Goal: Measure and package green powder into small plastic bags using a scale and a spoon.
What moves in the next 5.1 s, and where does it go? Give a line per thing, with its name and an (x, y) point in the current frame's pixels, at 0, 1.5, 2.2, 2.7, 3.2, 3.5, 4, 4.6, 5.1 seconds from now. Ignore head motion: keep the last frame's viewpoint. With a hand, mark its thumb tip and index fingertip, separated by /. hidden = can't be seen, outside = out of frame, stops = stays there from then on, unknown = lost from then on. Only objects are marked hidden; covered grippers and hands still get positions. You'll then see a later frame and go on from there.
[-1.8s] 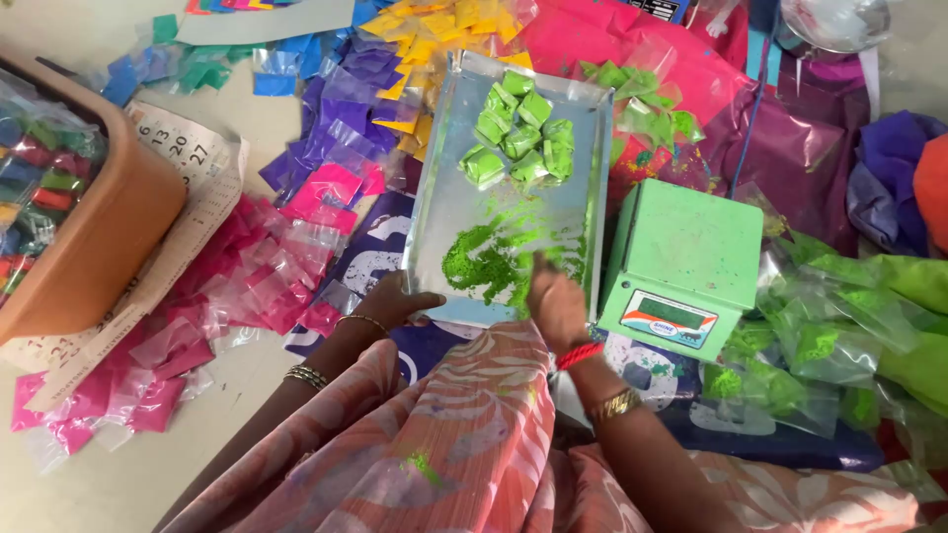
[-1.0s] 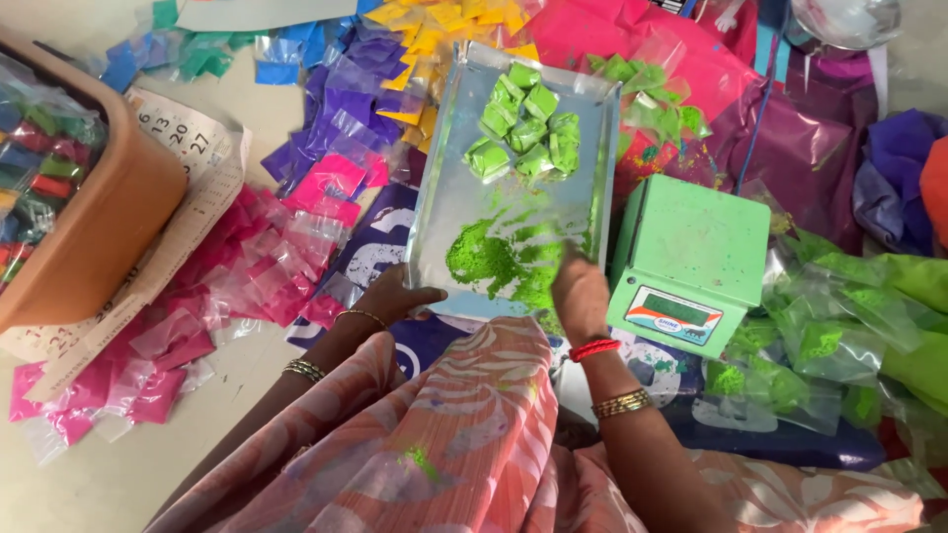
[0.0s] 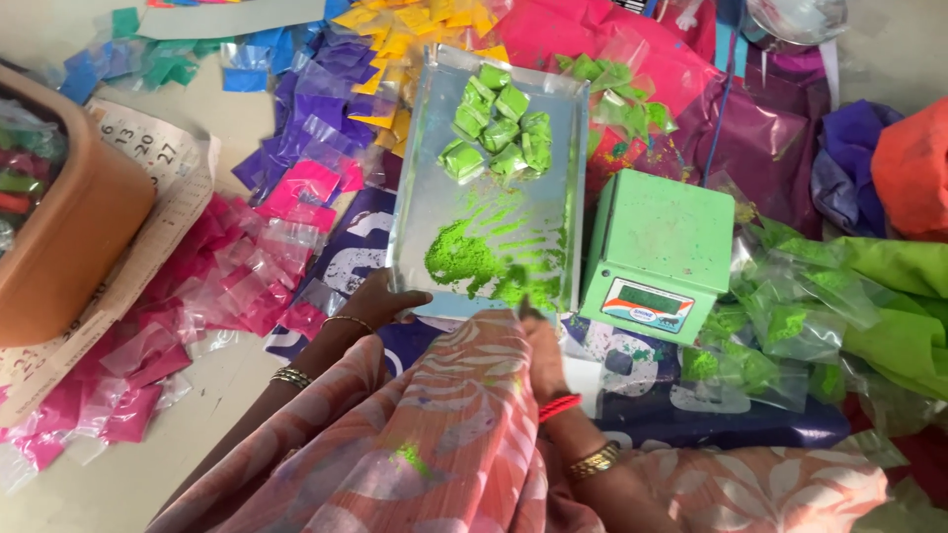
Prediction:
small metal spoon: (524, 308) (510, 278) (449, 277) (530, 283) (447, 271) (434, 274) (519, 234) (474, 248) (511, 248)
small clear plastic bag: hidden (396, 280) (396, 281) (396, 278) (414, 279) (407, 282) (438, 260) (456, 253) (391, 262)
left hand: (427, 296)/(410, 292) (426, 296)/(413, 296) (424, 299)/(410, 290) (427, 298)/(419, 284) (426, 304)/(417, 280) (420, 308)/(401, 266) (457, 282)/(431, 233) (476, 277)/(450, 228) (419, 272)/(380, 234)
right hand: (520, 321)/(505, 333) (530, 307)/(538, 304) (439, 298)/(450, 293) (537, 299)/(531, 287) (450, 284)/(451, 269) (441, 290)/(432, 272) (538, 237)/(528, 239) (492, 272)/(468, 247) (529, 260)/(520, 246)

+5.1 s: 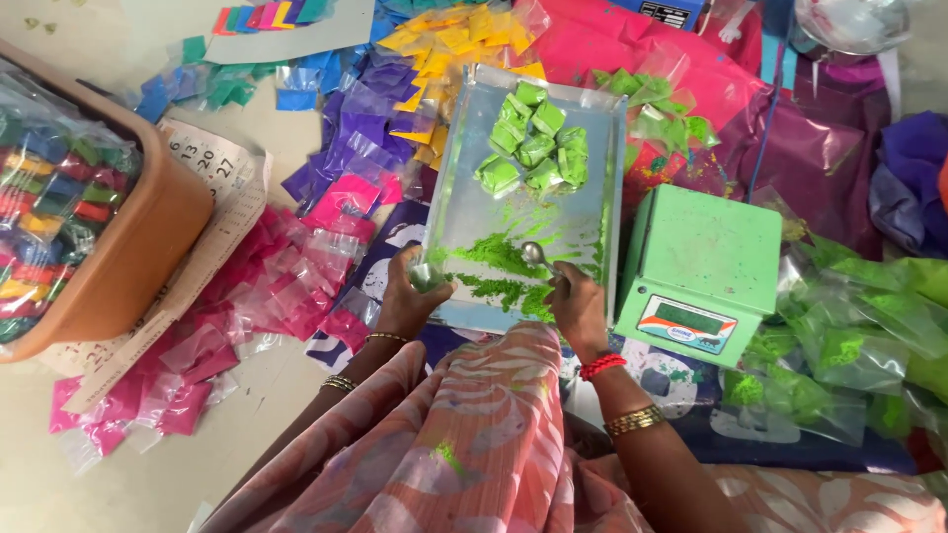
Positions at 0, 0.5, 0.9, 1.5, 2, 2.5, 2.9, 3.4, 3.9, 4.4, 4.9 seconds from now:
small metal spoon: (545, 265) (460, 282) (514, 249) (515, 263) (557, 309) (556, 318) stops
small clear plastic bag: (427, 275) (417, 281) (448, 270) (487, 260) (473, 273) (520, 318) (606, 299) (825, 314) hidden hidden hidden
left hand: (453, 286)/(417, 248) (442, 298)/(407, 259) (469, 292)/(439, 240) (505, 283)/(479, 225) (477, 271)/(501, 249) (509, 290)/(549, 305) (519, 293)/(560, 293) (523, 301)/(535, 300) (522, 452)/(546, 439) (531, 450)/(552, 439) (537, 453)/(552, 437)
right hand: (563, 277)/(555, 263) (476, 286)/(468, 277) (538, 257)/(526, 249) (534, 275)/(519, 253) (575, 290)/(566, 270) (547, 321)/(542, 304) (639, 300)/(633, 288) (830, 310)/(833, 307) (632, 322)/(625, 312) (582, 379)/(574, 365) (582, 373)/(570, 363)

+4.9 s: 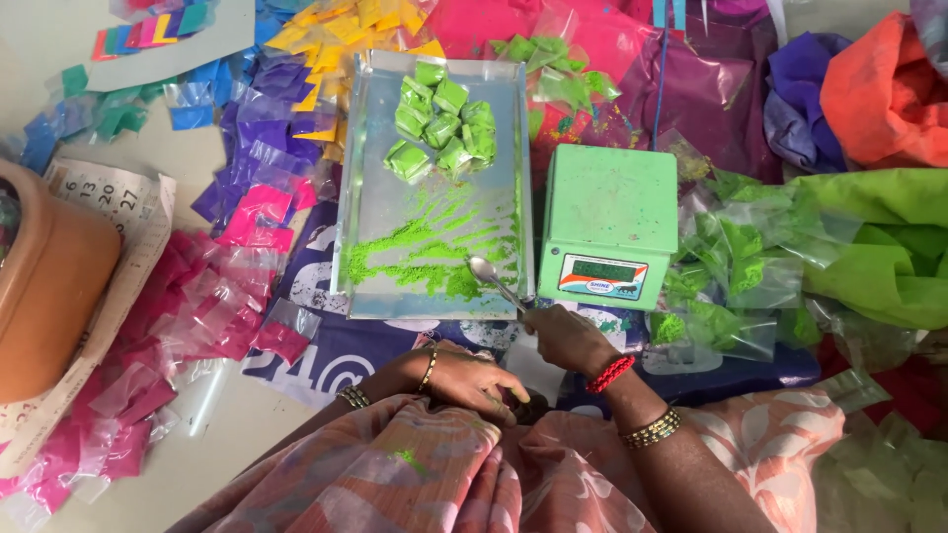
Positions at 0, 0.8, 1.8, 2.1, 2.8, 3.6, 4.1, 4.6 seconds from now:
small clear plastic bag: hidden (518, 363) (499, 344) (507, 352) (514, 326) (506, 307) (499, 321) (519, 309)
left hand: (507, 422)/(523, 404) (501, 404)/(501, 371) (503, 355)/(491, 330) (514, 369)/(504, 359) (509, 367)/(490, 313) (498, 331)/(501, 344) (493, 337)/(482, 351) (506, 333)/(509, 317)
right hand: (545, 337)/(533, 329) (529, 330)/(533, 323) (521, 345)/(518, 338) (520, 352)/(519, 342) (537, 310)/(537, 299) (520, 326)/(517, 294) (531, 319)/(528, 313) (549, 290)/(543, 283)

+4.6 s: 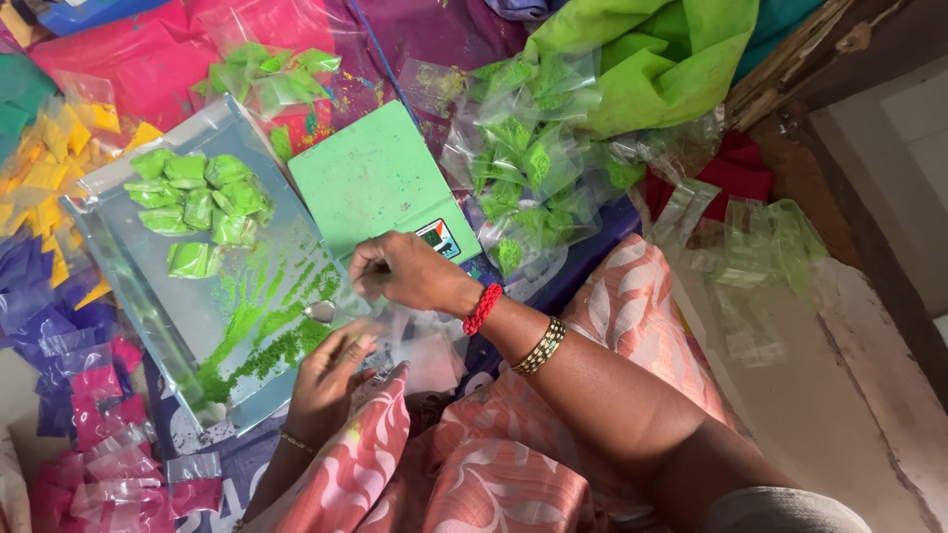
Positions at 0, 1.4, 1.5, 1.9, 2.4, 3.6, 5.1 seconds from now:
small clear plastic bag: (366, 314) (348, 328) (348, 323) (333, 335) (341, 340) (332, 309) (322, 312)
left hand: (365, 345)/(369, 323) (361, 347)/(366, 340) (359, 346)/(364, 342) (338, 342)/(345, 346) (335, 332)/(339, 347) (325, 331)/(318, 341) (334, 318)/(289, 296)
right hand: (367, 285)/(357, 284) (361, 321)/(349, 305) (359, 313)/(347, 294) (342, 362)/(316, 322) (346, 340)/(336, 333) (352, 307)/(341, 279) (332, 307)/(342, 293)

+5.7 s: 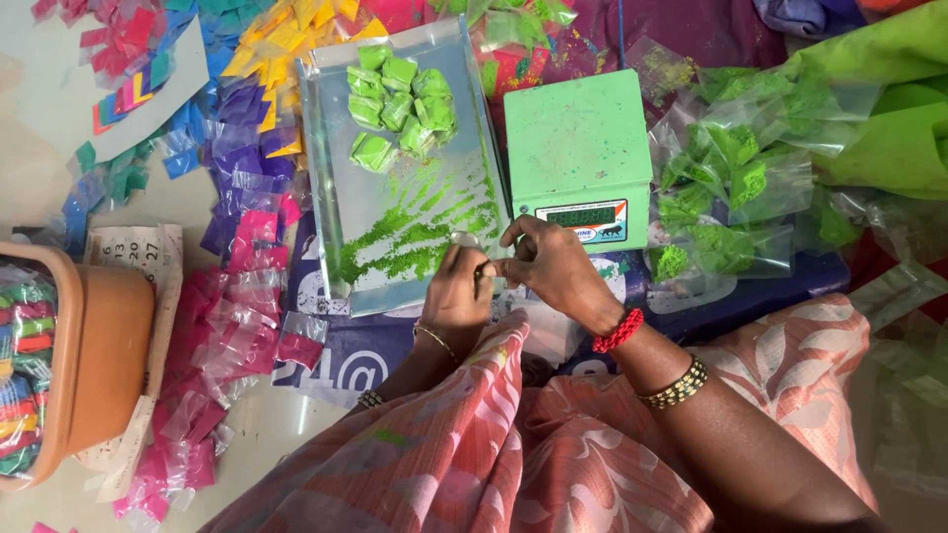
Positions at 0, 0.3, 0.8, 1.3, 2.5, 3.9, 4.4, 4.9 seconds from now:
small metal spoon: (474, 247) (474, 247) (474, 247) (474, 247) (520, 247) (495, 221) (454, 235) (456, 246)
small clear plastic bag: (493, 266) (489, 260) (485, 294) (491, 303) (361, 269) (364, 286) (363, 288) (372, 287)
left hand: (486, 276)/(481, 266) (477, 263)/(469, 264) (475, 277)/(467, 275) (518, 340)/(481, 240) (392, 271)/(357, 259) (397, 288)/(369, 278) (398, 289)/(373, 279) (404, 290)/(377, 283)
right hand: (491, 269)/(507, 250) (501, 261)/(500, 235) (514, 317)/(496, 291) (509, 320)/(503, 316) (536, 275)/(540, 263) (500, 220)/(481, 210) (471, 240)/(451, 236) (474, 272)/(455, 250)

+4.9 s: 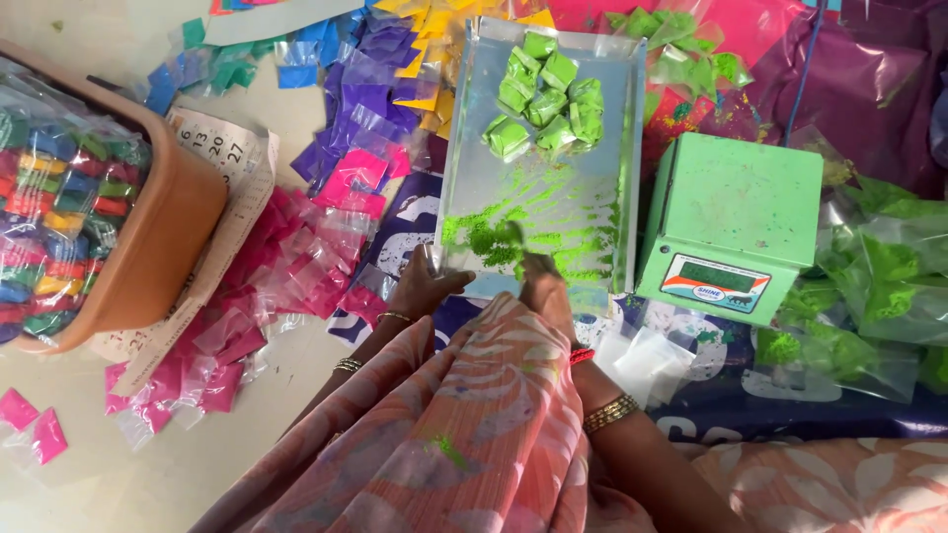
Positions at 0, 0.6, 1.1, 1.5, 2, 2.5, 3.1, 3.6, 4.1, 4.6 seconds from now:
small metal spoon: (521, 249) (537, 249) (526, 258) (526, 228) (471, 252) (548, 204) (539, 206) (531, 176) (485, 260) (498, 256)
small clear plastic bag: (436, 259) (438, 257) (434, 257) (427, 263) (436, 262) (472, 236) (492, 228) (471, 216) (404, 251) (413, 253)
left hand: (470, 274)/(438, 257) (470, 271)/(442, 252) (464, 275)/(433, 253) (458, 279)/(429, 260) (455, 281)/(427, 252) (495, 256)/(462, 215) (521, 252)/(484, 195) (501, 233)/(473, 192) (432, 258)/(406, 238) (439, 263)/(418, 246)
right hand: (533, 280)/(523, 253) (520, 305)/(541, 258) (511, 293)/(520, 272) (529, 266)/(528, 233) (473, 274)/(473, 249) (572, 211)/(561, 204) (559, 201)/(549, 201) (561, 207)/(538, 178) (501, 276)/(497, 262) (506, 265)/(503, 268)

